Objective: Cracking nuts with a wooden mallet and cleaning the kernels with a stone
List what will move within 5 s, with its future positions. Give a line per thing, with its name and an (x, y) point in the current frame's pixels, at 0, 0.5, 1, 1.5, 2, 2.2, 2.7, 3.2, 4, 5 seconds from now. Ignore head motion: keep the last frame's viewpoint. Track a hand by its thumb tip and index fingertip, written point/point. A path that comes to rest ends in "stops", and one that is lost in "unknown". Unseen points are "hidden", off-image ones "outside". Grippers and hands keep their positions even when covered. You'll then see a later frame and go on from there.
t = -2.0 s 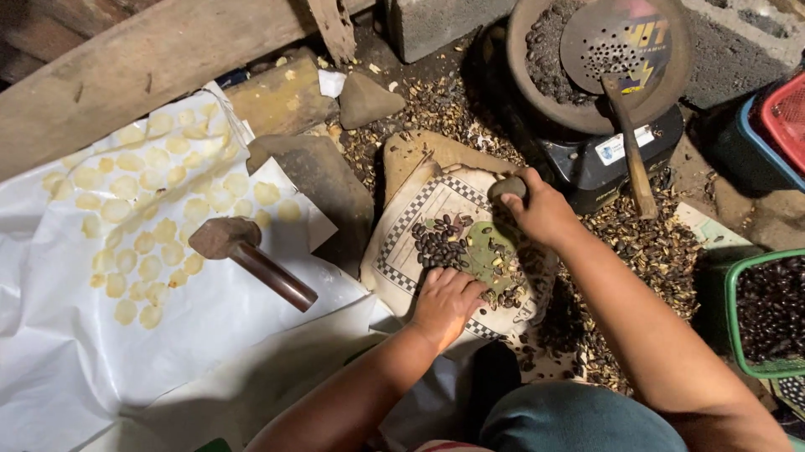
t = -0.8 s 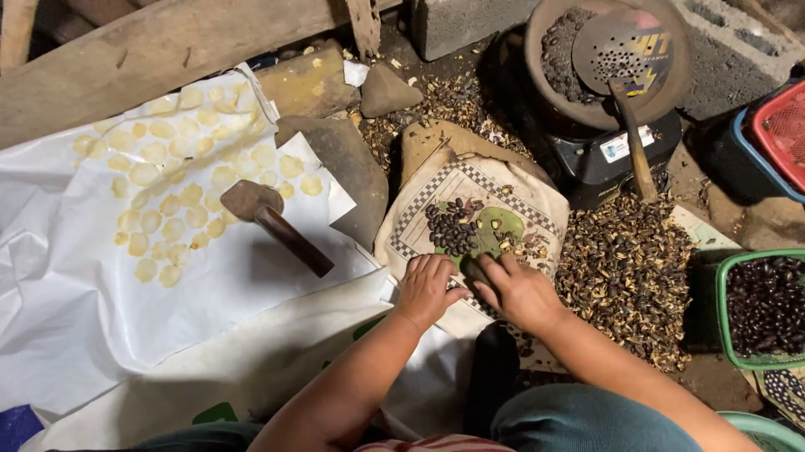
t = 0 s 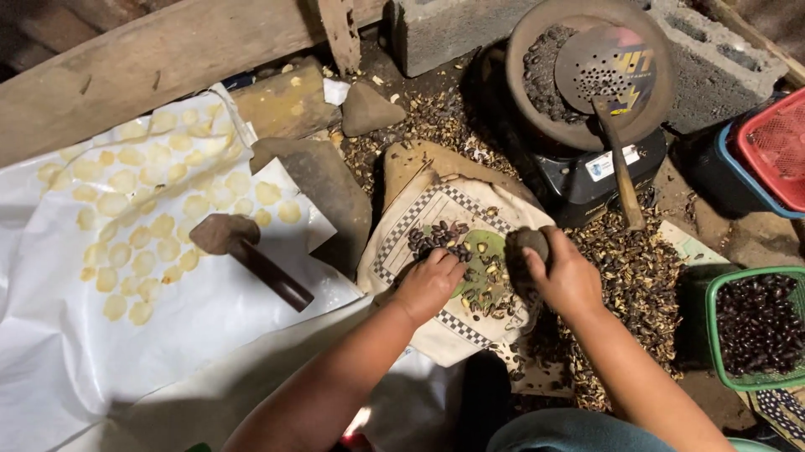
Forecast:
small round dark stone: (531, 244) (526, 230) (517, 232) (485, 216) (480, 215) (458, 213) (474, 223) (454, 215) (446, 215) (469, 200)
left hand: (460, 279)/(461, 267) (500, 238)/(495, 237) (476, 226)/(485, 202) (444, 229)/(441, 213) (456, 226)/(454, 195) (448, 240)/(444, 222) (456, 246)/(448, 240) (441, 237)/(438, 228) (434, 238)/(431, 230) (452, 223)/(448, 195)
right hand: (529, 252)/(544, 229) (525, 240)/(538, 217) (515, 241)/(529, 224) (490, 231)/(497, 204) (483, 225)/(492, 200) (464, 228)/(464, 202) (481, 243)/(475, 221) (462, 234)/(461, 208) (455, 233)/(452, 208) (475, 217)/(482, 187)

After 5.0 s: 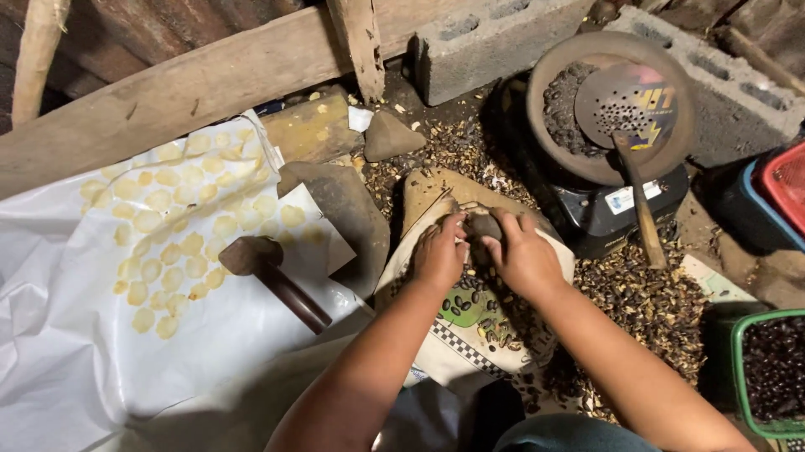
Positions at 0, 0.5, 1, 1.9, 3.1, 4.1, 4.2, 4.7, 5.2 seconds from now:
small round dark stone: (483, 226) (473, 227) (443, 243) (617, 313) hidden hidden hidden (598, 358) hidden
left hand: (465, 248)/(461, 221) (444, 262)/(438, 258) (427, 248)/(427, 240) (453, 318)/(464, 307) (435, 392)/(443, 381) (468, 342)/(475, 334) (470, 339)/(474, 330) (447, 351)/(447, 340) (431, 347)/(439, 353)
right hand: (489, 244)/(495, 214) (477, 244)/(481, 222) (453, 260)/(446, 237) (608, 310)/(629, 318) (503, 274)/(505, 270) (511, 282)/(514, 279) (500, 274)/(504, 274) (470, 275)/(474, 270) (478, 255)/(476, 255)

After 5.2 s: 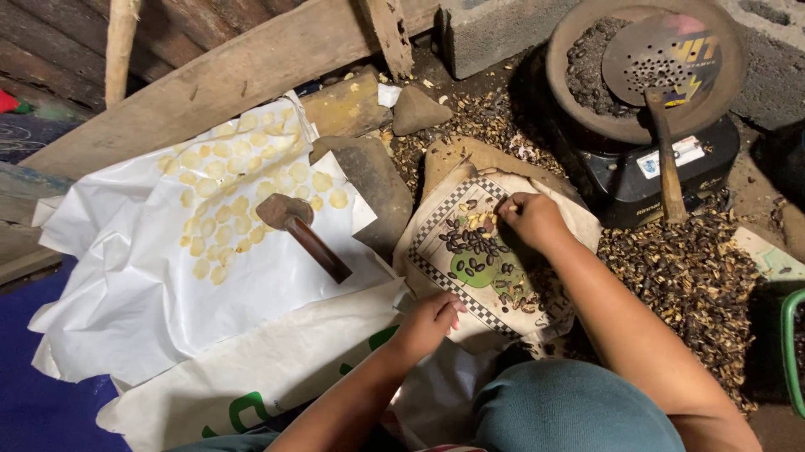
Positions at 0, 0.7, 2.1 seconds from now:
left hand: (454, 302)/(462, 309) (458, 262)/(456, 270) (462, 219)/(466, 221)
right hand: (506, 216)/(506, 216) (490, 236)/(488, 228) (494, 215)/(491, 211)

